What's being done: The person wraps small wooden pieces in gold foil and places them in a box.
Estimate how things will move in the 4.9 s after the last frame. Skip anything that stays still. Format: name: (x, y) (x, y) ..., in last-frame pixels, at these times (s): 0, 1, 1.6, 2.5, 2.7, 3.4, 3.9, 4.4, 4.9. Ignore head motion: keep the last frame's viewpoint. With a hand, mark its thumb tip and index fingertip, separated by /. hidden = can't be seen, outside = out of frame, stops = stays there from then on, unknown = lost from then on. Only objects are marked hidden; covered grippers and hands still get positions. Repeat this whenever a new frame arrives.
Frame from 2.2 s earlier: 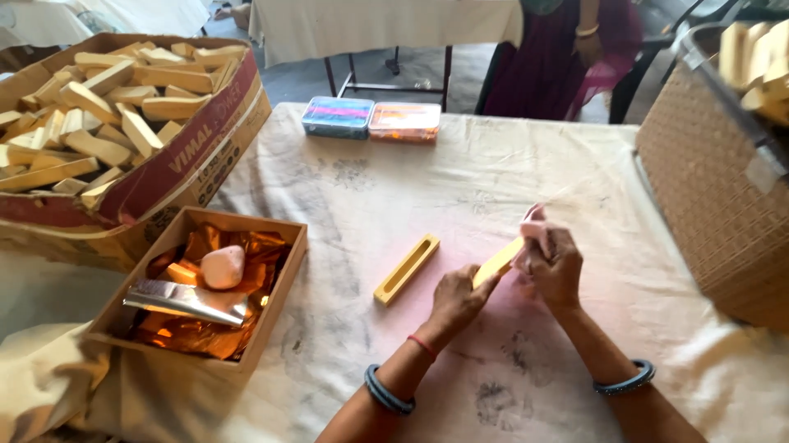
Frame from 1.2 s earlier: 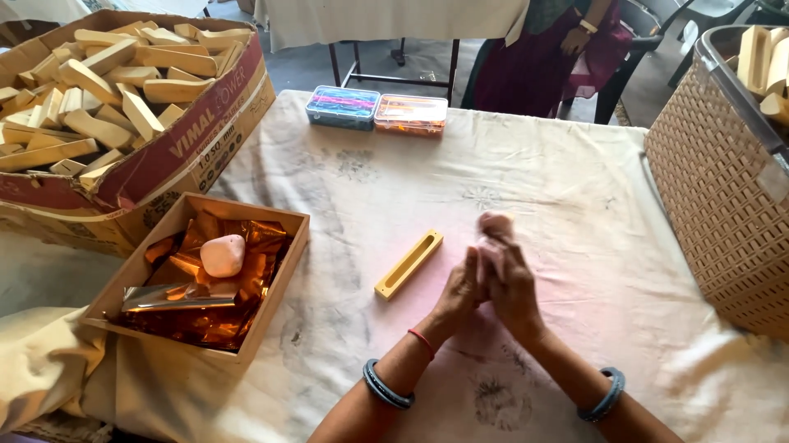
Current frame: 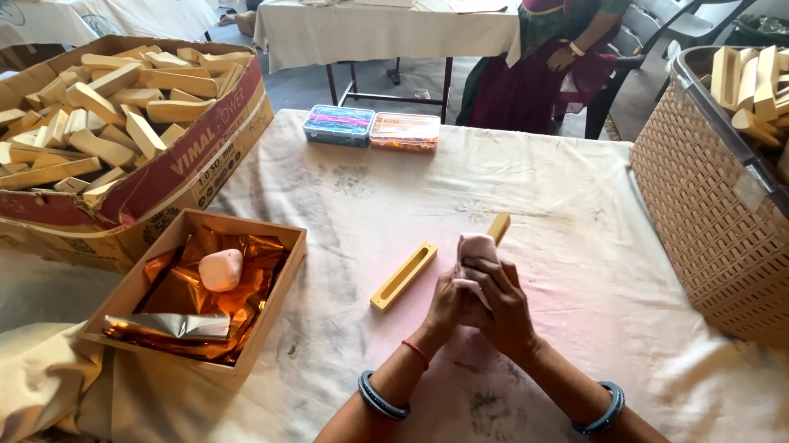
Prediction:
flat wooden lid piece: (488, 242) (400, 251) (411, 268) (485, 281) (480, 280) (470, 283) (469, 280) (479, 278) (546, 274)
grooved wooden base piece: (404, 276) (404, 276) (416, 276) (487, 291) (479, 291) (465, 291) (465, 290) (475, 289) (541, 284)
pink cloth: (476, 261) (567, 260) (564, 262) (649, 320) (711, 386) (715, 372) stops
left hand: (465, 267)/(486, 265) (395, 271)/(381, 259) (400, 296)/(390, 277) (459, 303)/(459, 275) (451, 313)/(444, 255) (437, 307)/(441, 257) stops
right hand: (457, 302)/(459, 276) (579, 248)/(576, 237) (571, 247)/(566, 238) (633, 317)/(646, 298) (681, 365)/(693, 333) (487, 296)/(465, 271) (485, 297)/(464, 271) (492, 294)/(481, 258) (552, 298)/(554, 258)

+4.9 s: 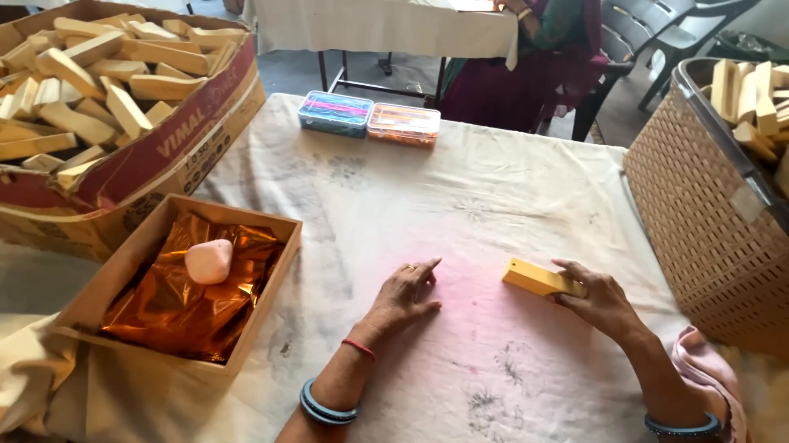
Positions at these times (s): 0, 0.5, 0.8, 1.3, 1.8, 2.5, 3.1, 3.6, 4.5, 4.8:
flat wooden lid piece: (545, 276) (561, 286) (561, 286) (561, 286) (561, 286) (561, 286) (553, 278) (550, 274) (557, 259) (524, 261)
grooved wooden base piece: (540, 285) (557, 297) (557, 297) (557, 297) (557, 297) (557, 297) (548, 286) (545, 282) (551, 265) (520, 267)
left hand: (438, 307)/(440, 258) (435, 306)/(439, 261) (442, 305)/(443, 262) (445, 309)/(448, 266) (442, 306)/(446, 271) (441, 304)/(445, 267) (446, 300)/(449, 265) (444, 298)/(447, 263) (505, 398)/(516, 359) (502, 396)/(512, 357)
right hand: (550, 300)/(552, 260) (602, 263)/(583, 262) (607, 266)/(588, 264) (622, 264)/(596, 266) (622, 269)/(598, 272) (615, 265)/(595, 269) (557, 298)/(562, 271) (555, 296)/(559, 267) (558, 278)/(568, 254) (528, 283)/(535, 257)

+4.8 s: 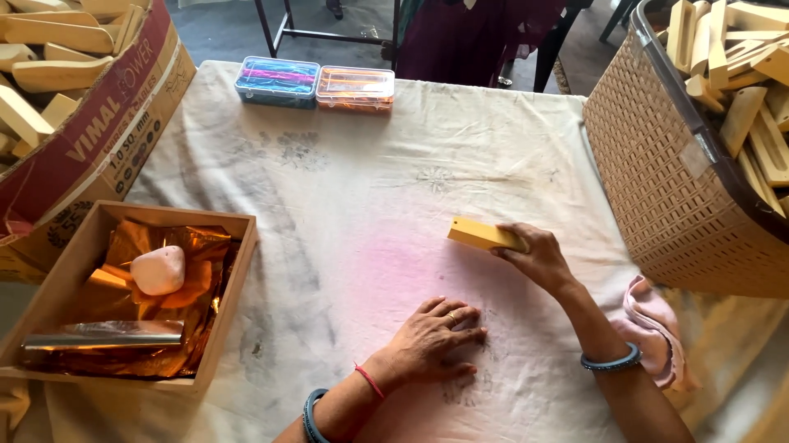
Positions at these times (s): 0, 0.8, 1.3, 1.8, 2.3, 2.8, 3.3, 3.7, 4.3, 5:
gold and silver foil sheet: hidden hidden hidden (135, 306) (135, 306) (130, 308) (99, 295) (110, 296) (118, 315) (110, 286)
left hand: (474, 372)/(482, 331) (438, 351)/(445, 315) (61, 297)/(64, 273) (56, 309)/(62, 288) (66, 308)/(70, 290) (69, 311)/(73, 293) (78, 308)/(82, 312) (74, 297)/(59, 288) (130, 320)/(99, 278) (142, 298)/(141, 292)
right hand: (494, 253)/(501, 225) (482, 268)/(480, 249) (315, 286)/(308, 278) (172, 340)/(153, 305) (191, 351)/(146, 339) (166, 329)/(164, 317) (166, 290)/(161, 288) (175, 259)/(173, 257) (172, 308)/(160, 299) (181, 276)/(132, 238)

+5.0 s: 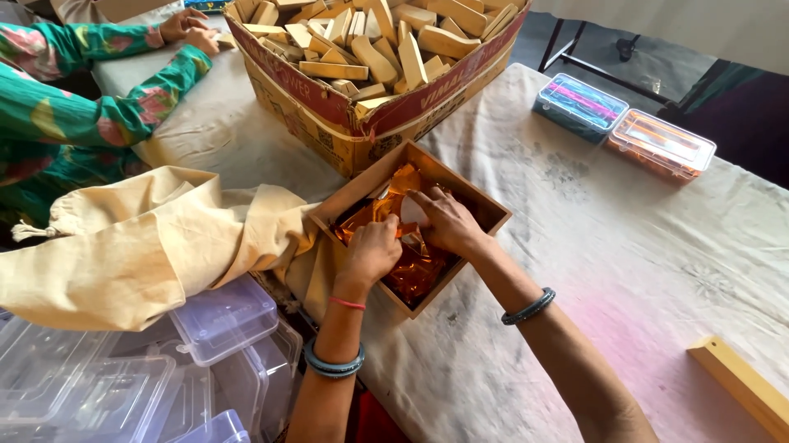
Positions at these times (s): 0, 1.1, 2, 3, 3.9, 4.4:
pale pink stone: (415, 210) (397, 253) stops
gold and silver foil sheet: (382, 215) (382, 167) (582, 329) (615, 328) (633, 332) (597, 343)
left hand: (391, 234)/(390, 229) (375, 190)/(375, 191) (591, 373)/(606, 365) (561, 300)/(586, 300) (555, 336)/(562, 321) (551, 345)/(556, 339)
right hand: (423, 234)/(410, 189) (453, 258)/(458, 224) (623, 366)/(638, 334) (658, 361)/(638, 346) (704, 389)/(674, 353) (609, 359)/(601, 364)

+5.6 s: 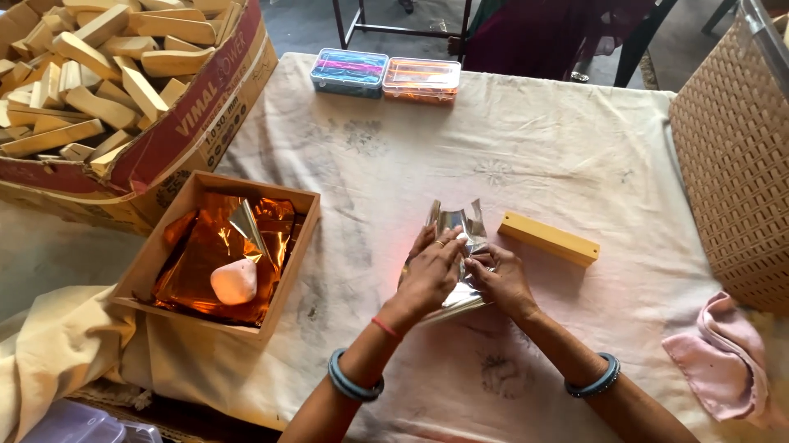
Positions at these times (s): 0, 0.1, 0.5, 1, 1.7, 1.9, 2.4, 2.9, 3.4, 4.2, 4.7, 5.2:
flat wooden lid piece: (550, 234) (550, 234) (550, 234) (550, 234) (522, 223) (459, 221) (443, 222) (441, 223) (439, 234) (443, 237) (458, 239) (458, 239)
grooved wooden base piece: (546, 245) (546, 245) (546, 245) (546, 245) (515, 233) (452, 231) (436, 232) (437, 234) (434, 246) (438, 249) (456, 252) (456, 252)
gold and silver foil sheet: (455, 261) (452, 258) (459, 254) (452, 272) (448, 268) (451, 264) (448, 271) (447, 275) (447, 277) (446, 284) (454, 289) (452, 282)
left hand: (459, 255)/(462, 238) (457, 256)/(459, 235) (462, 253)/(462, 223) (478, 285)/(465, 238) (482, 299)/(471, 245) (446, 278)/(474, 245) (445, 287)/(464, 255) (458, 306)/(469, 263) (457, 321)/(464, 273) (451, 309)/(469, 270) (477, 320)/(471, 268) (472, 318)/(470, 271)
right hand: (466, 260)/(467, 257) (469, 262)/(469, 258) (473, 305)/(470, 285) (526, 278)/(530, 257) (531, 250)/(535, 216) (473, 245)/(472, 210) (457, 239)/(451, 213) (451, 241)/(446, 213) (451, 246)/(448, 222) (453, 254)/(446, 229) (464, 222)/(466, 205) (474, 228)/(472, 223)

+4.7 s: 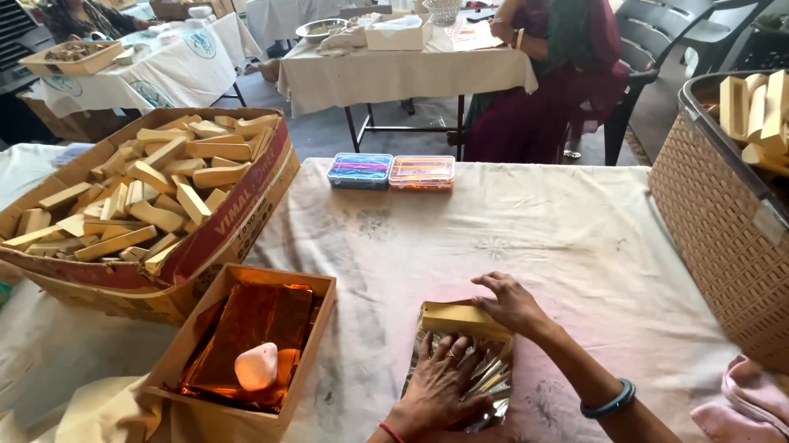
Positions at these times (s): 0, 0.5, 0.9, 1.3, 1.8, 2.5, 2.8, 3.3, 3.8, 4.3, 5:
gold and silver foil sheet: (466, 367) (465, 359) (465, 346) (464, 345) (470, 369) (472, 341) (474, 340) (474, 349) (488, 353) (487, 348) (480, 357)
left hand: (491, 399)/(482, 344) (487, 397)/(481, 347) (456, 377)/(476, 330) (487, 357)/(480, 324) (448, 324)/(446, 309) (448, 313)/(450, 297) (444, 315)/(451, 298) (448, 317)/(452, 300) (444, 317)/(452, 302) (442, 316)/(450, 301) (486, 384)/(469, 347)
right hand: (471, 298)/(473, 281) (482, 303)/(481, 298) (483, 303)/(483, 298) (484, 298)/(486, 299) (484, 302)/(485, 299) (500, 320)/(499, 305) (507, 315)/(507, 304) (505, 300)/(503, 299) (491, 304)/(492, 304) (483, 314)/(487, 312) (477, 316)/(474, 305)

